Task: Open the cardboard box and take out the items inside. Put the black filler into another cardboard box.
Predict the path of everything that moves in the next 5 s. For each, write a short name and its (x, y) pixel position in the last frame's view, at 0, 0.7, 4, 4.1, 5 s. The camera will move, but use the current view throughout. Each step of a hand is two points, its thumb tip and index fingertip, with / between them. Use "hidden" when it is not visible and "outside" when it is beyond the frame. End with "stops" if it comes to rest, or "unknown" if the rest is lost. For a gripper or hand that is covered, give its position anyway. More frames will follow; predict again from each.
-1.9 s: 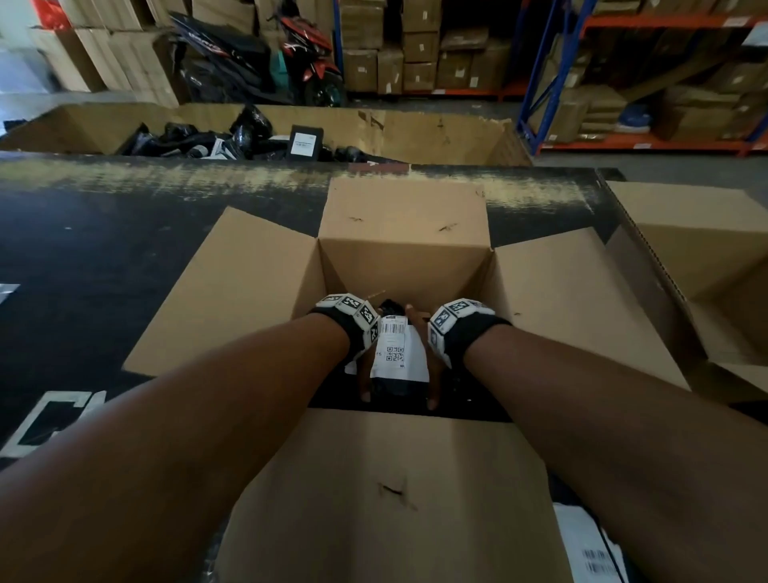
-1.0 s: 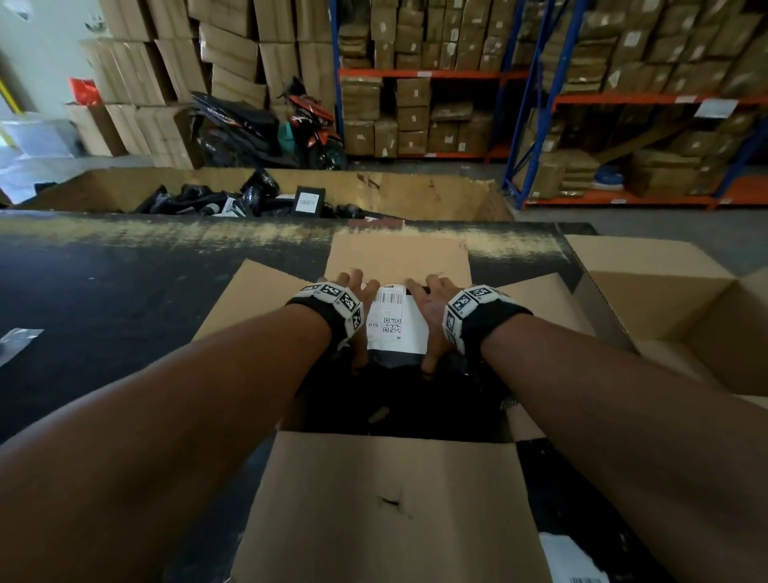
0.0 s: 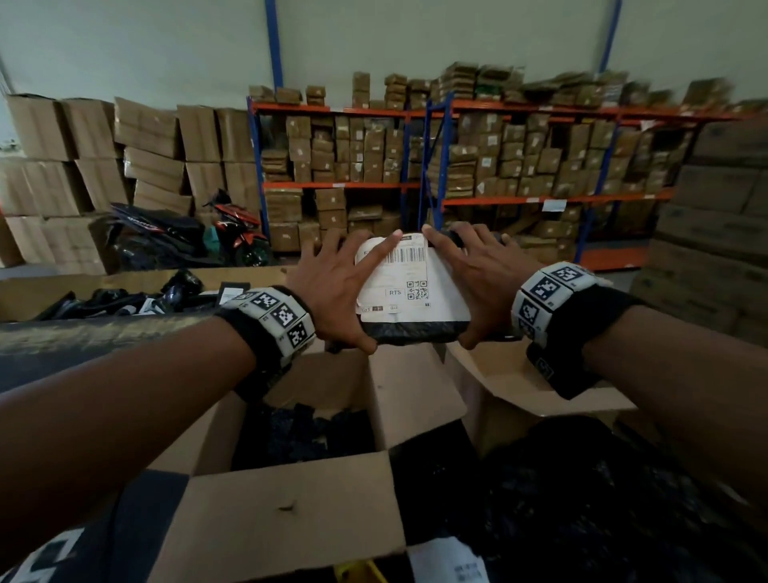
black wrapped package with white label: (410, 288) (614, 299) (530, 381) stops
left hand: (380, 348)/(391, 231) (575, 340)/(576, 245) (552, 340)/(528, 311) (560, 327)/(538, 297) (712, 567)/(599, 455)
right hand: (456, 347)/(428, 228) (656, 337)/(601, 243) unknown

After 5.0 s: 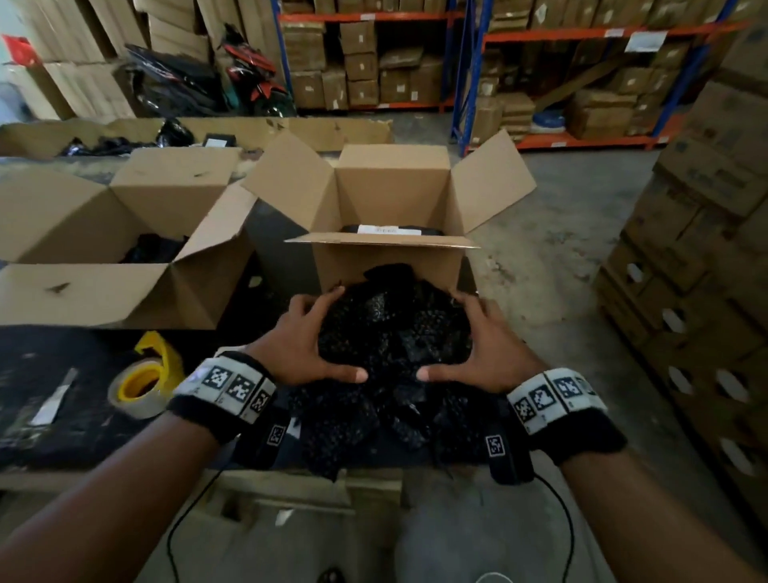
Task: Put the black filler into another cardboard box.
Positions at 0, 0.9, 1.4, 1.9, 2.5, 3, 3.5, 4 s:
large bunch of black bubble wrap filler: (394, 343) (376, 341) (376, 346) (374, 337) (380, 345) (374, 344) (378, 344) (361, 318)
left hand: (364, 378)/(343, 287) (343, 377)/(333, 279) (363, 392)/(359, 314) (363, 362)/(338, 290) (364, 406)/(377, 306) (359, 392)/(356, 297) (357, 377)/(363, 312) (338, 340)/(344, 276)
right hand: (420, 372)/(452, 289) (381, 392)/(412, 289) (373, 393)/(379, 305) (372, 391)/(385, 286) (370, 394)/(388, 289) (365, 397)/(364, 293) (376, 377)/(374, 309) (372, 351)/(364, 278)

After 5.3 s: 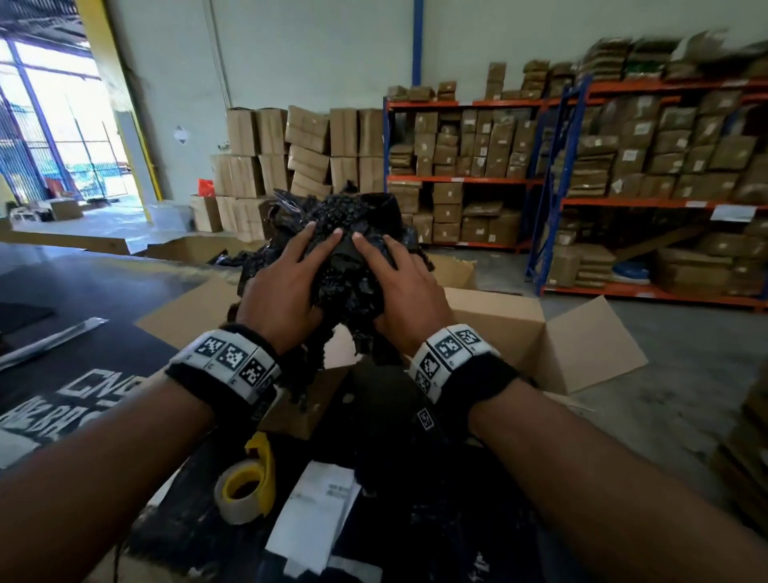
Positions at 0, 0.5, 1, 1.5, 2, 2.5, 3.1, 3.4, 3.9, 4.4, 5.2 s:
large bunch of black bubble wrap filler: (342, 264) (455, 198) (494, 291) (492, 354) (493, 362) stops
small bunch of black bubble wrap filler: hidden hidden hidden hidden hidden hidden (454, 499) (454, 499) (470, 500) (461, 501) (440, 508)
left hand: (321, 307)/(338, 230) (442, 224)/(451, 170) (487, 299)/(488, 275) (488, 365)/(490, 333) (493, 360)/(495, 326) (490, 362)/(494, 329) (499, 334)/(508, 288) (485, 370)/(488, 331) (444, 528)/(427, 433) (461, 528)/(463, 448) (410, 539)/(422, 437)
right hand: (370, 311)/(362, 235) (468, 229)/(471, 172) (500, 309)/(501, 267) (497, 369)/(492, 348) (486, 359)/(492, 322) (488, 355)/(485, 334) (505, 329)/(512, 310) (520, 373)/(526, 356) (495, 518)/(535, 456) (466, 511)/(475, 467) (455, 564)/(482, 460)

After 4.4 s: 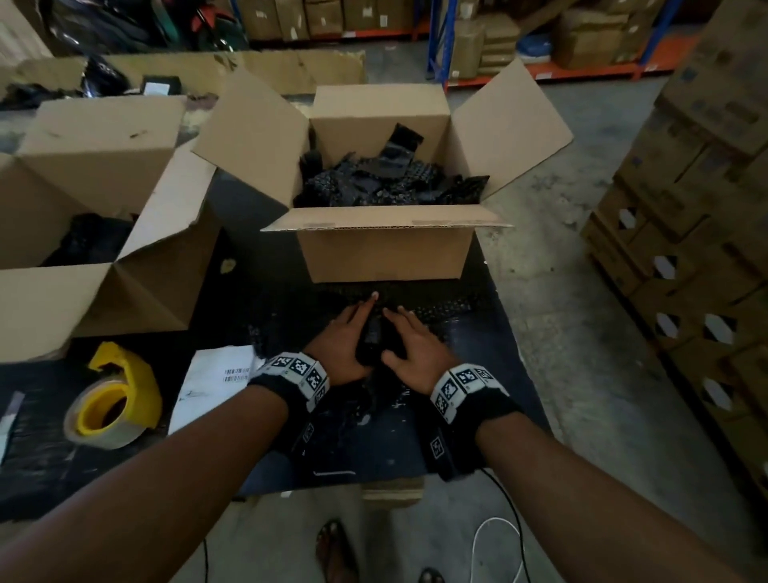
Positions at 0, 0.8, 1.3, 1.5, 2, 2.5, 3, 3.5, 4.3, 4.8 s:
small bunch of black bubble wrap filler: (377, 343) (354, 360) (360, 362) (365, 358) (363, 360) (352, 353) (369, 361) (370, 364) (352, 363) (322, 359)
left hand: (380, 369)/(371, 292) (325, 403)/(321, 294) (358, 416)/(348, 312) (355, 386)/(354, 329) (338, 375)/(356, 345) (350, 408)/(323, 311) (367, 395)/(353, 335) (363, 401)/(352, 336) (313, 380)/(343, 331) (278, 386)/(309, 324)
right hand: (382, 354)/(386, 308) (374, 416)/(390, 304) (358, 413)/(359, 325) (375, 376)/(365, 339) (379, 369)/(367, 333) (372, 386)/(365, 307) (384, 384)/(357, 333) (391, 382)/(362, 335) (374, 365)/(353, 331) (347, 355)/(317, 321)

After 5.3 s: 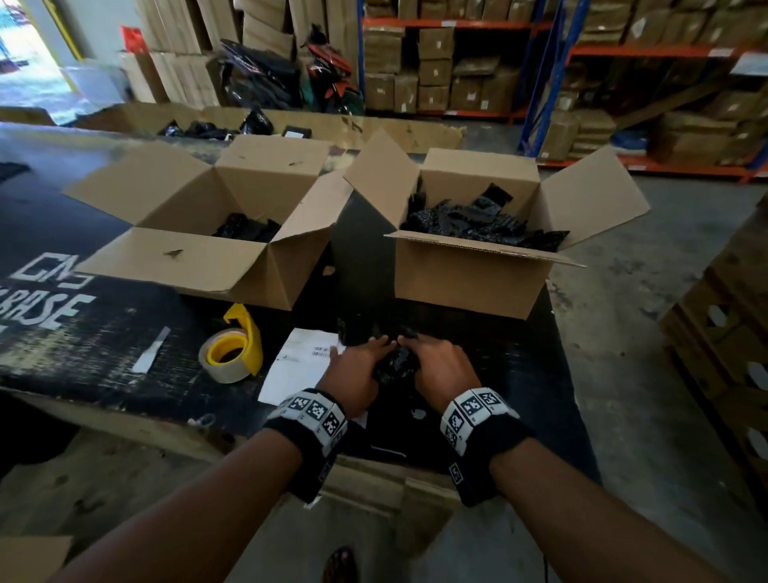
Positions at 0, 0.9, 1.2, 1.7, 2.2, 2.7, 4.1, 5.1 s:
small bunch of black bubble wrap filler: (396, 363) (383, 346) (382, 348) (388, 348) (394, 377) (381, 343) (493, 157) (470, 234)
left hand: (376, 374)/(396, 337) (361, 348)/(385, 322) (378, 354)/(386, 332) (377, 352)/(393, 331) (377, 379)/(397, 357) (355, 361)/(376, 325) (470, 156)/(475, 160) (456, 255)/(479, 205)
right hand: (415, 364)/(396, 337) (407, 355)/(390, 331) (402, 350)/(386, 331) (410, 356)/(394, 331) (409, 373)/(403, 368) (408, 345)/(390, 318) (503, 164)/(501, 163) (480, 252)/(478, 206)

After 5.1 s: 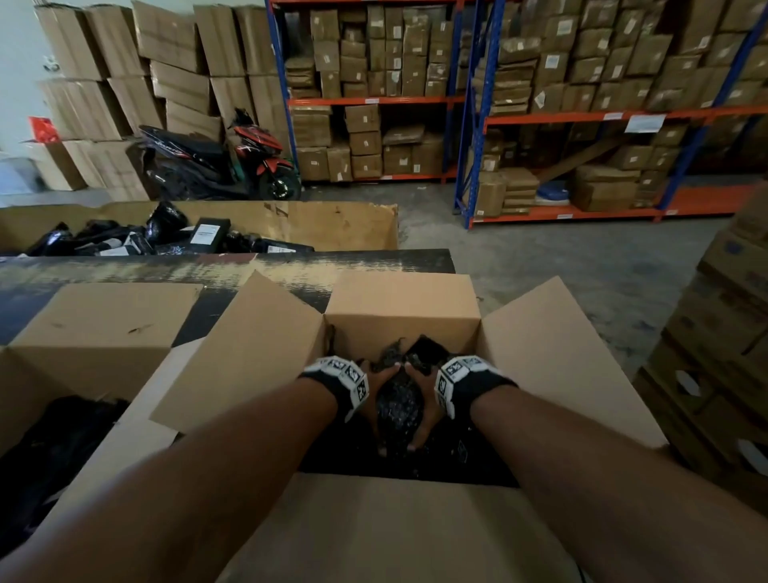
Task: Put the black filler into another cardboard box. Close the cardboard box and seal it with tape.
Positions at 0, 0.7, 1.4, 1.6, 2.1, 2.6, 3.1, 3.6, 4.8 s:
left hand: (382, 448)/(408, 354) (392, 434)/(391, 356) (279, 385)/(271, 309) (250, 418)/(243, 339) (311, 402)/(309, 314) (259, 456)/(326, 429) (320, 498)/(325, 426) (345, 427)/(310, 373) outside/(406, 494)
right hand: (416, 438)/(407, 352) (408, 432)/(408, 360) (460, 385)/(473, 321) (517, 412)/(525, 347) (476, 400)/(478, 325) (533, 468)/(468, 426) (476, 504)/(469, 432) (455, 440)/(515, 379) (446, 557)/(486, 466)

